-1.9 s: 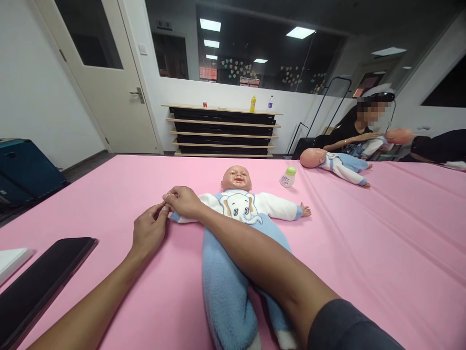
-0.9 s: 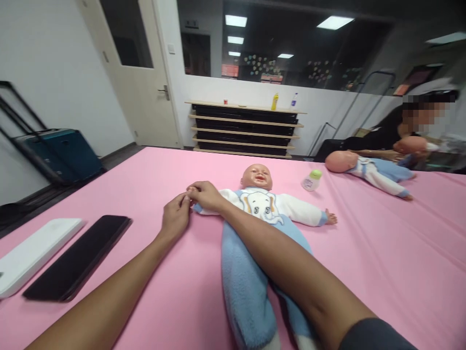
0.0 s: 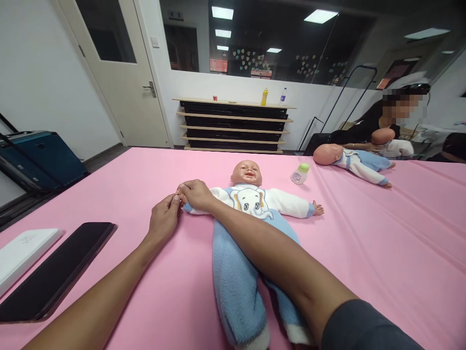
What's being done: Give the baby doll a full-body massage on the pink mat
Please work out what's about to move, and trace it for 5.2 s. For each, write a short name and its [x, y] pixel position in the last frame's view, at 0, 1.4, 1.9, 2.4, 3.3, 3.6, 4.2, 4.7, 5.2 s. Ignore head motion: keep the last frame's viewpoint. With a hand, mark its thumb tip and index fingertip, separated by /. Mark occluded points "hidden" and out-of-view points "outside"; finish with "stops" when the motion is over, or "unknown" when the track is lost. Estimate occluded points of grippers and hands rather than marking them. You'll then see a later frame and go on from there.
baby doll in blue and white outfit: [252, 228] [252, 228] [252, 228] [251, 229] [264, 240] [289, 274] [302, 309] [295, 298] [291, 292]
right hand: [178, 185]/[181, 196] [176, 187]/[182, 195] [178, 186]/[182, 197] [181, 191]/[185, 193] outside outside outside outside outside/[339, 349]

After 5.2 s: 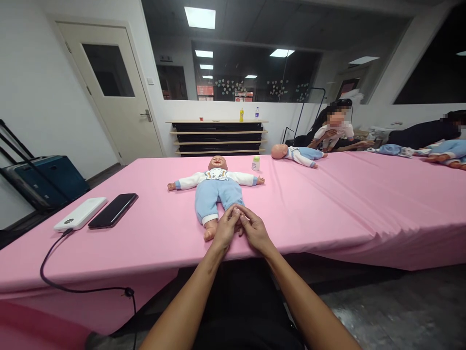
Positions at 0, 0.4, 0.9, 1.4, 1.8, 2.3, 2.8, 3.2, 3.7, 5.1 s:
left hand: [239, 211]/[240, 203] [240, 213]/[239, 204] [241, 215]/[240, 205] [240, 216]/[240, 206] [240, 217]/[239, 205] [246, 221]/[242, 207] [244, 222]/[241, 206] [243, 225]/[243, 212] [217, 234]/[210, 220] [203, 222]/[203, 209]
right hand: [240, 217]/[236, 206] [244, 214]/[238, 206] [244, 213]/[239, 208] [243, 214]/[239, 209] [243, 216]/[238, 208] [252, 209]/[243, 211] [249, 213]/[244, 204] [256, 207]/[249, 207] [243, 219]/[243, 216] [208, 219]/[204, 210]

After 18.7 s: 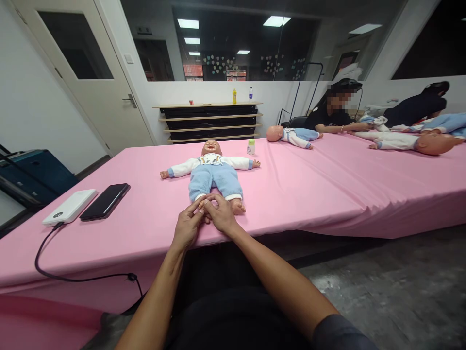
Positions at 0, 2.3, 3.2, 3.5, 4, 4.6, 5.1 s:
left hand: [206, 209]/[206, 195] [202, 204]/[202, 194] [198, 203]/[199, 193] [197, 204]/[202, 194] [207, 207]/[202, 194] [204, 207]/[202, 194] [207, 210]/[202, 194]

